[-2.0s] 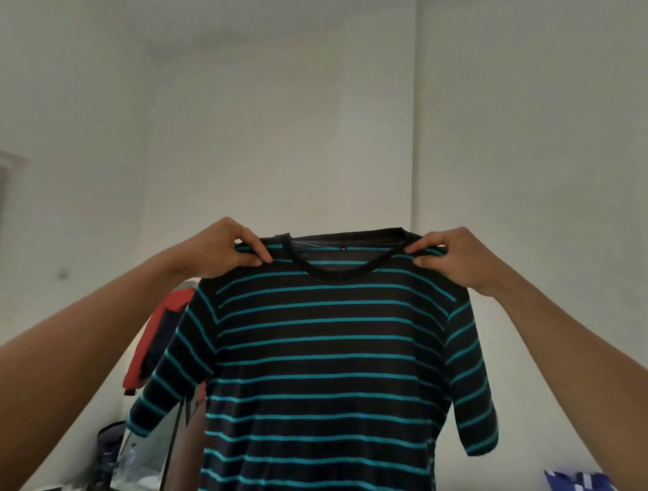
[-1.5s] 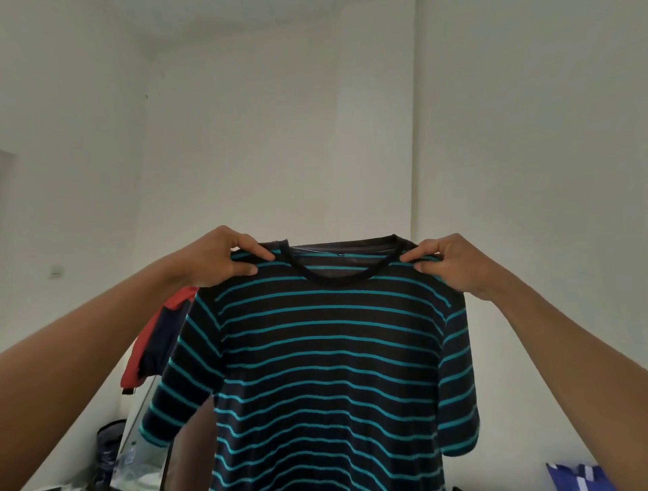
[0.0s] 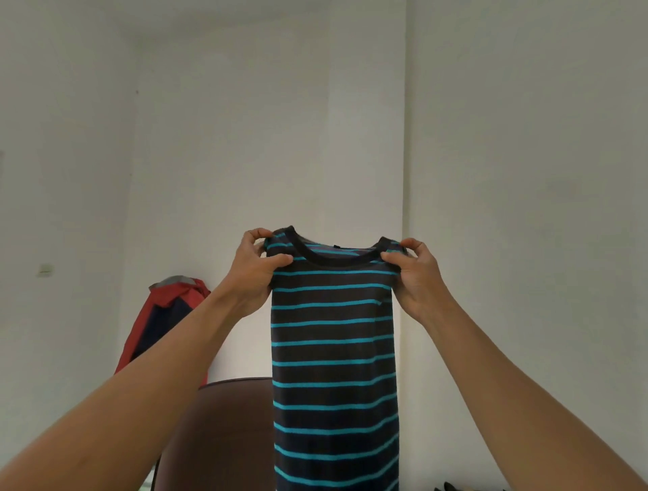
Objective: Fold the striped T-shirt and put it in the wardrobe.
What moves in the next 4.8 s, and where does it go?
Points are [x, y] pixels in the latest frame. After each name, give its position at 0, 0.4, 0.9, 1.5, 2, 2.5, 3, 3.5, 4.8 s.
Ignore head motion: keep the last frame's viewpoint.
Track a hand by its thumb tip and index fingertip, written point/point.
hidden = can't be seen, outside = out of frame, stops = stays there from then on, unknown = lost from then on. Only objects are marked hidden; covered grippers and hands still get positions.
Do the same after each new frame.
black T-shirt with teal stripes: [334, 370] [309, 370] [298, 377] [289, 434] [259, 480] outside outside outside outside
left hand: [290, 256]/[277, 234] [271, 259]/[271, 254] [256, 277]/[259, 261] [246, 328]/[255, 316] [242, 392]/[251, 390] [234, 480]/outside outside outside outside
right hand: [380, 254]/[392, 242] [366, 252]/[370, 253] [353, 266]/[350, 259] [331, 314]/[321, 311] [299, 374]/[291, 385] [295, 468]/[287, 482] outside outside outside

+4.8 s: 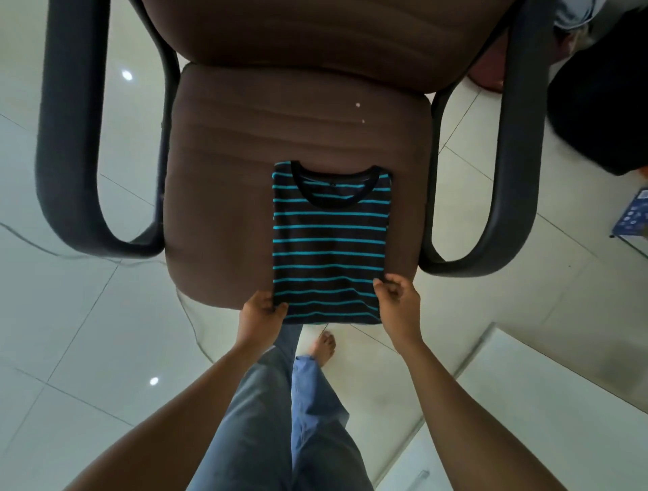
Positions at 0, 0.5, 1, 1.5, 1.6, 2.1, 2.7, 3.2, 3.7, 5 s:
black T-shirt with teal stripes: [330, 246] [332, 256] [332, 251] [330, 252] [328, 255] [374, 381] outside hidden hidden outside
left hand: [282, 305]/[283, 302] [270, 318]/[273, 326] [290, 272]/[278, 253] [302, 274]/[297, 250] [303, 275]/[295, 250] [354, 373]/[364, 332] outside unknown
right hand: [375, 280]/[381, 277] [375, 302]/[377, 303] [362, 270]/[383, 258] [346, 273]/[389, 241] [347, 275]/[380, 239] [397, 400]/[412, 378] outside unknown

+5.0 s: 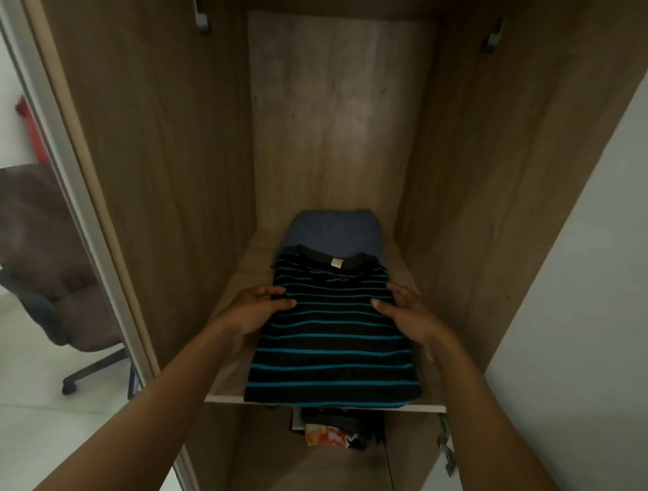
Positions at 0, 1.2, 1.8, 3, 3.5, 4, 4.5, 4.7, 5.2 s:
black T-shirt with teal stripes: [332, 329] [331, 305] [327, 334] [327, 334] [327, 334] [327, 334] hidden hidden hidden
white wardrobe door: [592, 324] [592, 324] [592, 324] [592, 324] [592, 324] outside [354, 269] [327, 270] [338, 299]
left hand: [298, 300]/[291, 287] [344, 337]/[321, 303] [335, 343]/[312, 317] unknown
right hand: [370, 298]/[384, 281] [353, 334]/[361, 308] [359, 350]/[368, 329] unknown

